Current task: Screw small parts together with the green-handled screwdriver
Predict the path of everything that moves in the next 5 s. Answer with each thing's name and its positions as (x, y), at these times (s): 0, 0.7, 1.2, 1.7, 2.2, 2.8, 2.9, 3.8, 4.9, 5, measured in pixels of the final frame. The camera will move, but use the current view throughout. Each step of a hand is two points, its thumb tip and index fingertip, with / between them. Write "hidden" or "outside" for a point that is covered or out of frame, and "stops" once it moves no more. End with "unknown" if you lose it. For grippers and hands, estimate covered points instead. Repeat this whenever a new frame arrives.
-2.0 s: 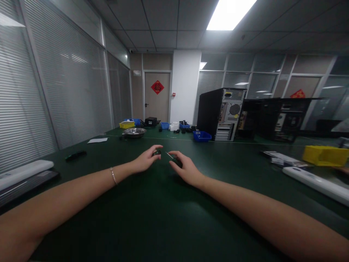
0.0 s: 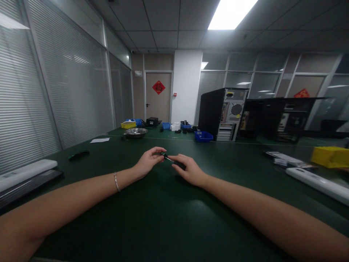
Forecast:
green-handled screwdriver: (177, 163) (179, 162) (179, 164) (178, 163) (181, 160) (178, 169) (178, 174) (177, 159) (174, 164) (174, 164)
small black plastic housing: (162, 154) (164, 157) (165, 159) (165, 159) (169, 179) (165, 174) (162, 172) (164, 164) stops
small green circuit board: (164, 154) (166, 158) (167, 159) (171, 169) (175, 181) (175, 181) (173, 182) (172, 159) (165, 163) (164, 163)
left hand: (165, 157)/(166, 151) (165, 161)/(169, 155) (166, 160)/(170, 157) (166, 157)/(170, 155) (173, 177)/(177, 179) (169, 184)/(167, 174) (167, 180)/(167, 171) (168, 173)/(167, 159) (171, 172)/(165, 159) (171, 171)/(165, 159)
right hand: (175, 167)/(168, 158) (176, 164)/(170, 156) (176, 167)/(169, 159) (175, 165)/(169, 157) (177, 162)/(171, 155) (177, 180)/(173, 175) (178, 185)/(173, 179) (171, 162)/(171, 160) (167, 168)/(167, 164) (168, 167)/(167, 163)

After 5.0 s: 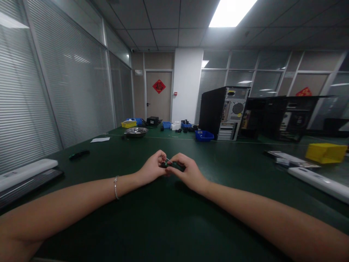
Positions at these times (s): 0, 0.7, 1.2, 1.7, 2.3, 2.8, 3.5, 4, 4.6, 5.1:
green-handled screwdriver: (176, 166) (176, 162) (180, 159) (177, 164) (178, 163) (177, 164) (181, 166) (184, 159) (178, 164) (179, 163)
small black plastic housing: (163, 164) (165, 166) (170, 161) (168, 165) (169, 164) (170, 164) (110, 138) (164, 158) (166, 163) (165, 158)
small green circuit board: (166, 165) (168, 166) (172, 160) (169, 164) (171, 162) hidden hidden hidden (167, 163) (166, 158)
left hand: (172, 173)/(167, 160) (173, 175)/(169, 162) (172, 163)/(173, 158) (169, 162)/(173, 161) (170, 163)/(174, 159) (170, 163)/(175, 162) (112, 135)/(115, 134) (165, 157)/(169, 154) (165, 167)/(171, 159) (163, 159)/(167, 156)
right hand: (169, 169)/(169, 165) (169, 166)/(170, 165) (173, 161)/(173, 160) (171, 169)/(167, 159) (172, 167)/(168, 160) (173, 168)/(167, 160) (177, 170)/(172, 163) (180, 161)/(175, 153) (175, 167)/(168, 160) (177, 166)/(170, 158)

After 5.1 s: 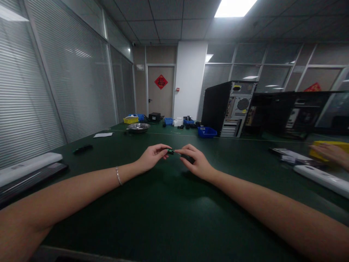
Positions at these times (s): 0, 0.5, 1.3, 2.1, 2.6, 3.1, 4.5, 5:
left hand: (168, 151)/(172, 149) (172, 158)/(175, 152) (172, 157)/(176, 153) (174, 157)/(177, 154) (174, 154)/(174, 148) (175, 157)/(178, 148) (173, 155)/(176, 152) (172, 156)/(177, 153)

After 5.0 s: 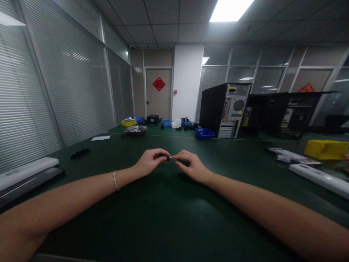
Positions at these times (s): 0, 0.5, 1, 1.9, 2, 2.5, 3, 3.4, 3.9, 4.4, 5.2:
green-handled screwdriver: (181, 161) (182, 159) (183, 158) (179, 169) (179, 168) (180, 160) (178, 161) (182, 153) (182, 153) (183, 152) (181, 157)
small black plastic housing: (167, 158) (165, 153) (169, 178) (163, 171) (165, 169) (168, 161) (169, 164) (168, 157) stops
small green circuit board: (169, 159) hidden hidden (173, 175) (174, 175) (174, 159) (173, 163) (177, 154) (176, 154) (178, 154) (175, 157)
left hand: (166, 159)/(171, 156) (165, 152)/(168, 149) (173, 174)/(176, 180) (167, 179)/(170, 168) (168, 177)/(171, 167) (169, 170)/(172, 157) (171, 174)/(173, 160) (170, 166)/(171, 154) (170, 166)/(172, 154) stops
right hand: (178, 164)/(171, 158) (178, 161)/(174, 157) (179, 159)/(175, 156) (177, 180)/(171, 175) (177, 180)/(172, 174) (174, 165)/(173, 158) (172, 170)/(173, 161) (175, 159)/(178, 153) (175, 159)/(177, 153) (176, 158)/(179, 152) (173, 165)/(175, 157)

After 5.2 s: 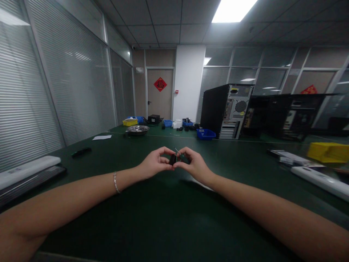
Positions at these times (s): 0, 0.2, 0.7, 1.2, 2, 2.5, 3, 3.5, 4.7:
small black plastic housing: (172, 160) (172, 160) (173, 161) (164, 148) (154, 147) (167, 159) stops
small green circuit board: (177, 159) (176, 159) hidden hidden (155, 147) (169, 159) stops
left hand: (174, 169)/(176, 155) (175, 170)/(176, 156) (176, 162)/(176, 157) (165, 148)/(168, 144) (158, 150)/(159, 147) (168, 161)/(172, 157) (169, 161)/(173, 159) (169, 159)/(169, 155) (170, 161)/(175, 154)
right hand: (175, 166)/(177, 158) (173, 168)/(177, 160) (173, 168)/(175, 160) (175, 167)/(173, 156) (181, 160)/(178, 155) (180, 166)/(173, 160) stops

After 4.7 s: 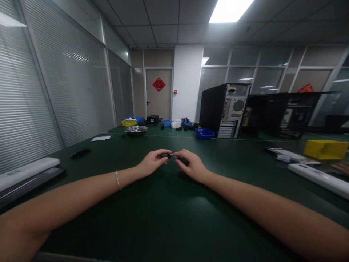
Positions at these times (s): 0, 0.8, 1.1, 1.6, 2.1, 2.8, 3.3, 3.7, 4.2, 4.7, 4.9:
small black plastic housing: (167, 156) (167, 158) (167, 156) (170, 178) (166, 175) (166, 159) (168, 161) (171, 160) (152, 140) (126, 138) (154, 148)
small green circuit board: (168, 156) (169, 159) hidden hidden hidden (174, 169) (172, 160) (172, 159) hidden hidden hidden
left hand: (168, 159)/(172, 153) (167, 159)/(171, 155) (166, 155)/(171, 152) (173, 176)/(179, 181) (171, 188)/(169, 175) (167, 167)/(170, 155) (172, 171)/(173, 158) (172, 163)/(177, 157) (154, 140)/(156, 138) (128, 136)/(131, 137) (160, 150)/(161, 148)
right hand: (178, 162)/(172, 156) (178, 163)/(171, 159) (178, 161)/(172, 157) (180, 159)/(174, 155) (175, 168)/(170, 162) (174, 174)/(172, 167) (173, 166)/(173, 159) (174, 164)/(173, 158) (175, 164)/(171, 155) (179, 164)/(176, 158) (179, 160)/(178, 155)

